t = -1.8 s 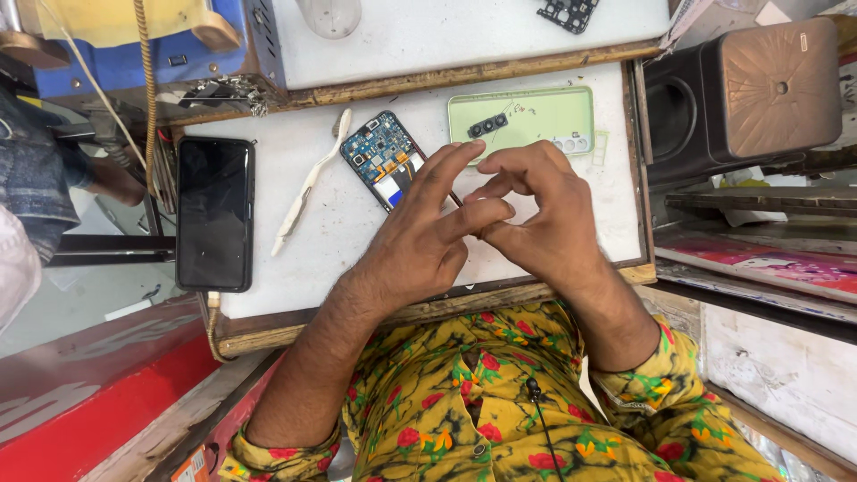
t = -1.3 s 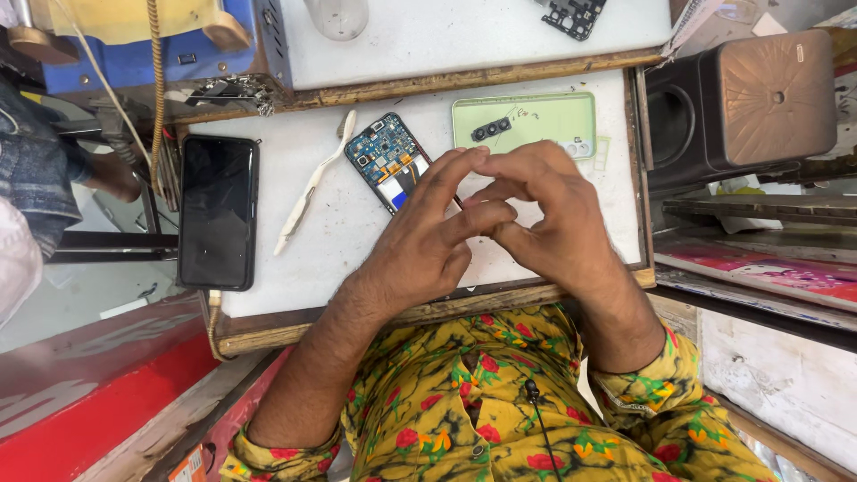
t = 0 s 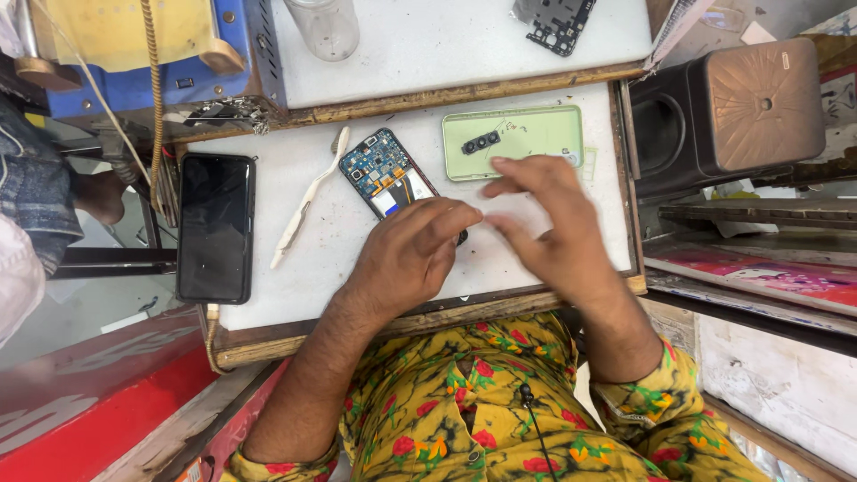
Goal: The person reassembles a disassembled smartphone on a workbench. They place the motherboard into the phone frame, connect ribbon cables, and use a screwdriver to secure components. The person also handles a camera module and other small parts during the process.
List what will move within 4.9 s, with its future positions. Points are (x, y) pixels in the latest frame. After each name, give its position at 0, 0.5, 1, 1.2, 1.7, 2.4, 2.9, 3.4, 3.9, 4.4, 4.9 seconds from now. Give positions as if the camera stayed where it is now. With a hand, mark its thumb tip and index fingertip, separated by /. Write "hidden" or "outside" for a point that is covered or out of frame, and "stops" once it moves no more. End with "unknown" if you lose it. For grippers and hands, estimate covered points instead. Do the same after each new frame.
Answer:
red precision screwdriver: hidden hidden (451, 245) hidden hidden hidden (414, 245) (440, 264) (440, 258) (460, 246) (465, 245)
left hand: (453, 243)/(475, 211) (462, 236)/(470, 211) (456, 237)/(458, 212) (454, 237)/(456, 210) (453, 239)/(452, 212) (457, 245)/(463, 216) (440, 249)/(400, 217) (465, 266)/(429, 239) (470, 255)/(430, 235) (480, 248)/(456, 221) (476, 256)/(492, 235)
right hand: (495, 218)/(502, 168) (551, 163)/(554, 149) (575, 131)/(587, 134) (557, 155)/(574, 149) (548, 165)/(558, 158) (533, 137)/(536, 130) (479, 258)/(484, 250) (477, 270)/(485, 258) (474, 269)/(487, 235) (472, 258)/(477, 231) (476, 254)/(484, 237)

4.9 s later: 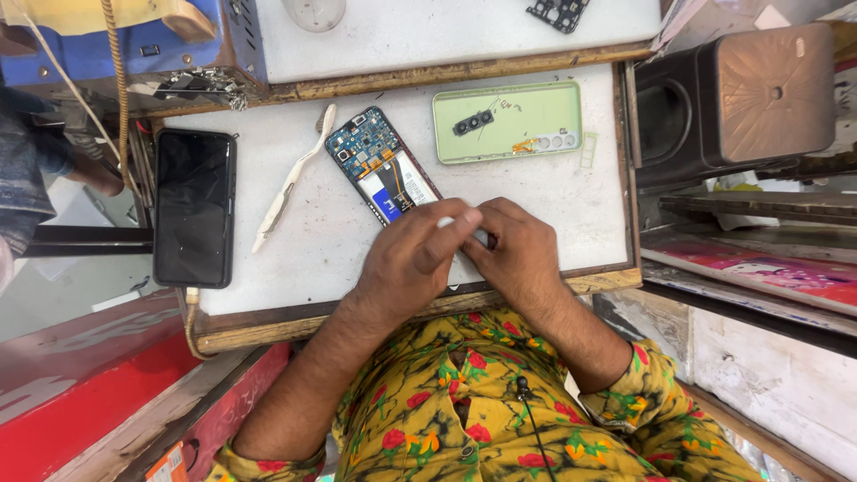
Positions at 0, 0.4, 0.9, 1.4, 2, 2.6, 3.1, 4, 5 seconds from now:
red precision screwdriver: (446, 224) hidden hidden hidden hidden (448, 225) (457, 227) hidden (393, 213)
black triple camera lens cover: (473, 123) (473, 123) (473, 123) (473, 123) (473, 123) (473, 123) (473, 123) (473, 123) (447, 140)
left hand: (458, 235)/(472, 213) (457, 231)/(501, 200) (464, 242)/(504, 212) (454, 237)/(492, 208) (443, 240)/(499, 210) (446, 233)/(502, 221) (455, 235)/(506, 212) (442, 229)/(436, 196) (407, 218)/(386, 183)
right hand: (461, 235)/(470, 216) (464, 238)/(473, 224) (463, 239)/(470, 227) (463, 239)/(470, 225) (470, 235)/(465, 207) (480, 226)/(496, 174) (484, 223)/(497, 164) (514, 187)/(520, 134) (463, 148)/(451, 125)

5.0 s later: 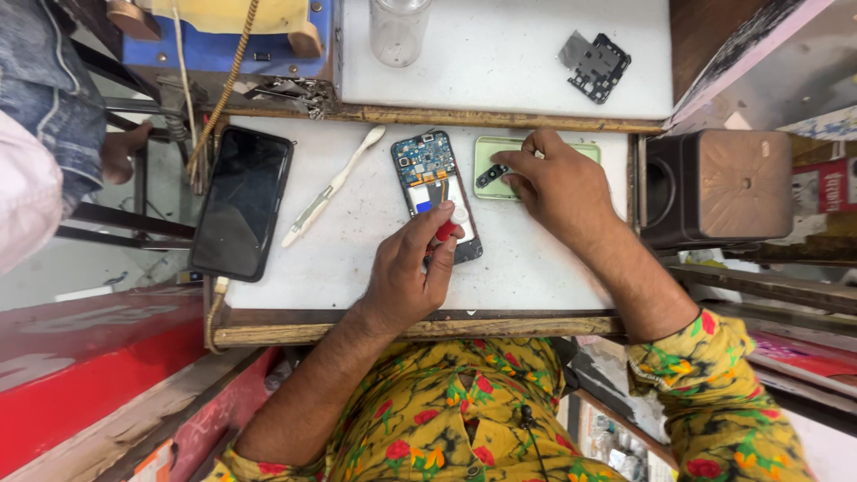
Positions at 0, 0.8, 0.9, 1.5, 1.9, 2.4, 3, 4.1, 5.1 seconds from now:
red precision screwdriver: (445, 230) (436, 227) (432, 231) (431, 235) (426, 232) (402, 236) (440, 271) (427, 281) (392, 260)
black triple camera lens cover: (491, 174) (577, 166) (578, 166) (585, 165) stops
left hand: (453, 237)/(447, 202) (443, 240)/(433, 201) (440, 240)/(433, 207) (439, 241)/(432, 212) (430, 238)/(426, 212) (419, 241)/(404, 217) (464, 278)/(427, 239) (455, 278)/(428, 264) (418, 261)/(372, 224)
right hand: (507, 183)/(499, 161) (566, 173)/(570, 161) (544, 168)/(548, 154) (525, 166)/(527, 144) (548, 213)/(541, 217) (493, 260)/(489, 261) (481, 275)/(481, 269) (488, 264)/(480, 250) (470, 278)/(467, 259)

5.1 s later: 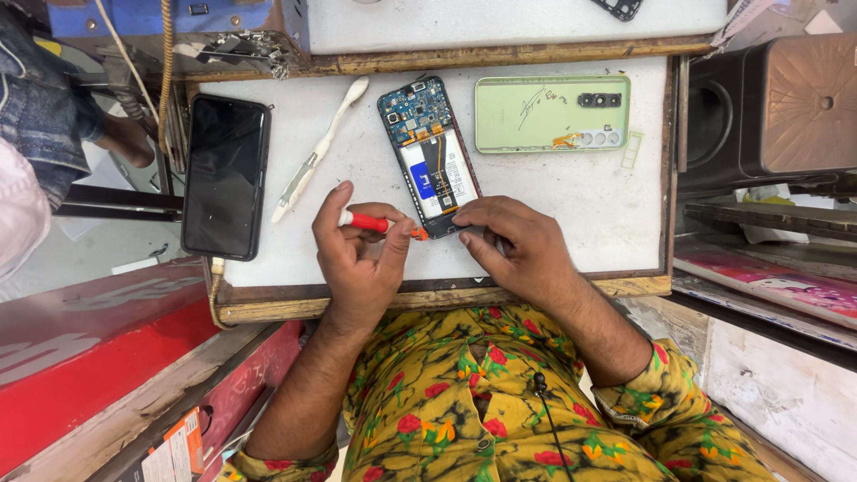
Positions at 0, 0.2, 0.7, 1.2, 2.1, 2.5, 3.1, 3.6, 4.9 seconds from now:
red precision screwdriver: (376, 225) (386, 220) (394, 223) (415, 252) (422, 256) (410, 245) (425, 238) (423, 242) (438, 237)
left hand: (406, 224)/(351, 187) (422, 221)/(362, 177) (429, 230)/(371, 184) (448, 252)/(395, 235) (455, 254)/(407, 242) (439, 243)/(397, 228) (445, 247)/(412, 235) (445, 244)/(412, 232) (436, 251)/(476, 236)

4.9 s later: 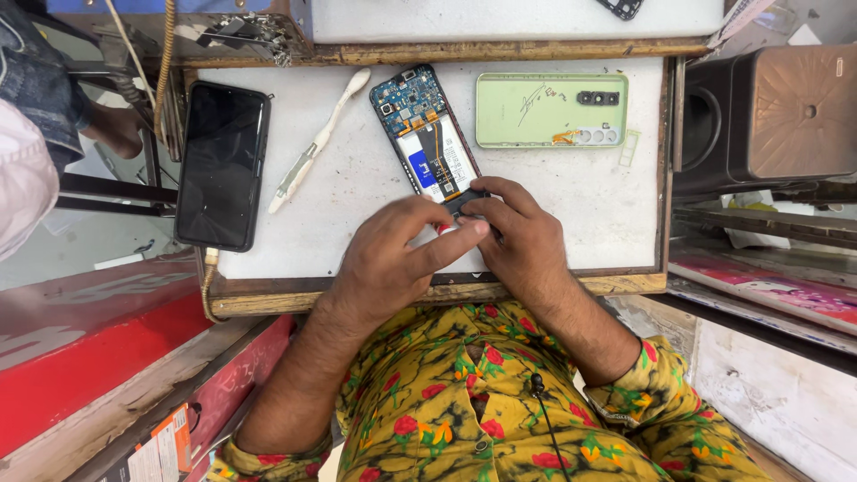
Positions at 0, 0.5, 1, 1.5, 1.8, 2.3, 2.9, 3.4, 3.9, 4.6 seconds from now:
left hand: (441, 244)/(483, 227) (442, 235)/(477, 205) (442, 236)/(482, 213) (446, 249)/(489, 223) (451, 245)/(489, 229) (461, 254)/(489, 243) (460, 255)/(486, 239) (461, 252)/(481, 232) (458, 247)/(481, 232) (442, 245)/(483, 223)
right hand: (469, 223)/(470, 206) (470, 220)/(472, 204) (475, 224)/(475, 206) (468, 247)/(458, 217) (462, 237)/(457, 218) (476, 240)/(471, 208) (474, 245)/(469, 194) (473, 238)/(470, 189) (464, 245)/(462, 196) (493, 223)/(469, 190)

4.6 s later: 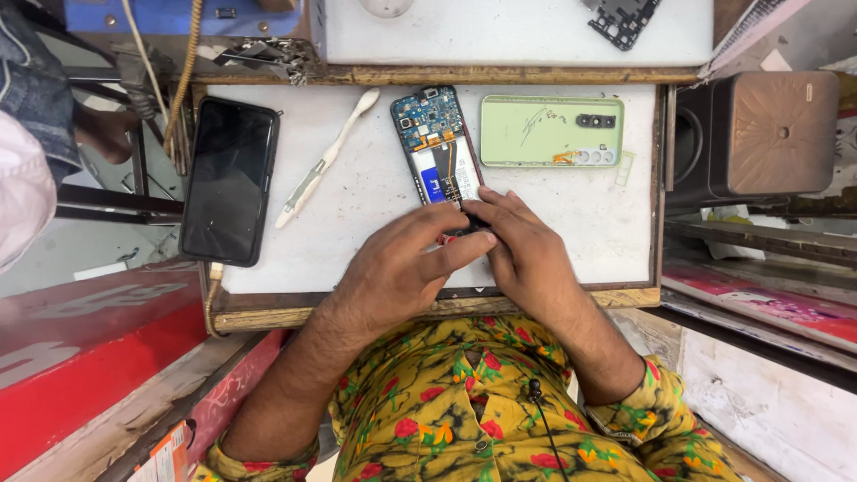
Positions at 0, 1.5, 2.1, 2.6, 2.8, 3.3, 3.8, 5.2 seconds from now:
red precision screwdriver: (446, 240) (386, 224) (387, 224) (385, 223) (389, 228) (433, 245) (429, 226) hidden
left hand: (444, 257)/(486, 236) (410, 227)/(369, 192) (409, 224)/(368, 188) (408, 226)/(365, 188) (415, 232)/(365, 191) (461, 247)/(425, 218) (463, 229)/(425, 206) (449, 221)/(476, 187)
right hand: (491, 236)/(469, 203) (565, 142)/(576, 137) (597, 128)/(601, 133) (501, 222)/(507, 222) (467, 241)/(476, 233) (460, 253)/(479, 235) (469, 248)/(486, 204) (482, 217)/(481, 210)

